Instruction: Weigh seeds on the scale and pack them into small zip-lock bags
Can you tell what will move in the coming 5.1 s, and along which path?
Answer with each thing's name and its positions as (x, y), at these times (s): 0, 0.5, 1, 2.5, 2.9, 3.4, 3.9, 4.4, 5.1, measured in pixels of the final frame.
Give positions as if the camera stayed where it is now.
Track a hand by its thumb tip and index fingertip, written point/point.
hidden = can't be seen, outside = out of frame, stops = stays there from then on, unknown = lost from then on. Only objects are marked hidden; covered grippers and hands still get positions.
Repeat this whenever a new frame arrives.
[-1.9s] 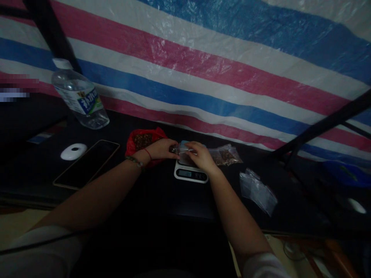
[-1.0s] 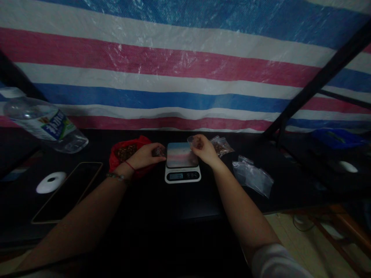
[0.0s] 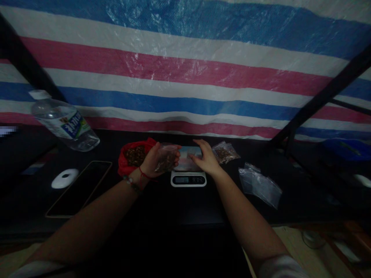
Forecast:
small zip-lock bag of seeds: (166, 158) (187, 160) (184, 163) (184, 165) (183, 168) (188, 163) (233, 165) (233, 173) (233, 173)
left hand: (160, 139)/(180, 149) (185, 166)/(189, 164) (188, 169)/(188, 163) (182, 158)/(180, 158) (183, 161)/(181, 161) (179, 158)/(176, 159) (154, 152)/(149, 151) (165, 157)/(160, 146) (166, 153)/(157, 148)
right hand: (191, 156)/(191, 142) (193, 156)/(193, 156) (190, 155)/(190, 155) (187, 157)/(187, 158) (184, 160)/(183, 163) (195, 153)/(191, 156) (235, 150)/(232, 153) (207, 165)/(203, 156) (190, 160)/(188, 150)

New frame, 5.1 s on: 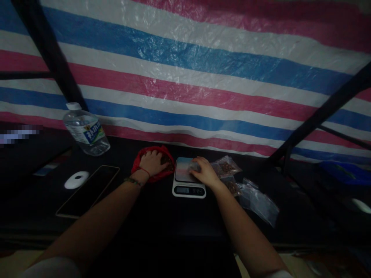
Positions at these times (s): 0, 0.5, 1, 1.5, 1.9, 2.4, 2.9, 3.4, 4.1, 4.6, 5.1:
small clear plastic cup: (193, 167) (196, 168) (195, 168) (194, 168) (194, 167) (182, 162) (160, 157) (157, 162) stops
handful of brown seeds: hidden hidden hidden hidden hidden hidden hidden (147, 153) (150, 153) (152, 155) (154, 156)
left hand: (169, 163)/(161, 158) (171, 162)/(161, 158) (168, 159)/(162, 159) (169, 164)/(164, 161) (168, 159)/(163, 158) (163, 151)/(161, 155) (155, 143)/(155, 150) (143, 140)/(146, 146) (147, 141)/(150, 147) unknown
right hand: (192, 171)/(190, 161) (199, 171)/(191, 162) (199, 172)/(190, 163) (197, 173)/(190, 164) (196, 172)/(190, 162) (180, 167)/(181, 157) (156, 159)/(160, 151) (153, 167)/(156, 157) stops

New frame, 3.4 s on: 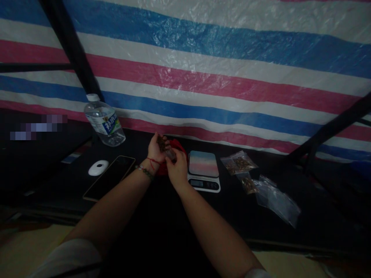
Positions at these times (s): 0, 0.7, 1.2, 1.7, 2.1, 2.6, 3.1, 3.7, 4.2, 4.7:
small clear plastic cup: (171, 154) (174, 155) (173, 156) (173, 156) (175, 155) (174, 154) (174, 154) (175, 152) (195, 147) (209, 160)
handful of brown seeds: (162, 144) (165, 145) (167, 147) (169, 148) (171, 149) (172, 150) (171, 151) (174, 151) (195, 146) (209, 159)
right hand: (167, 158)/(170, 149) (167, 157)/(172, 152) (167, 158)/(170, 153) (166, 158)/(170, 152) (168, 155)/(171, 149) (167, 155)/(171, 150) (168, 155)/(171, 148) (168, 155)/(173, 149) (191, 153)/(193, 144) (207, 165)/(209, 156)

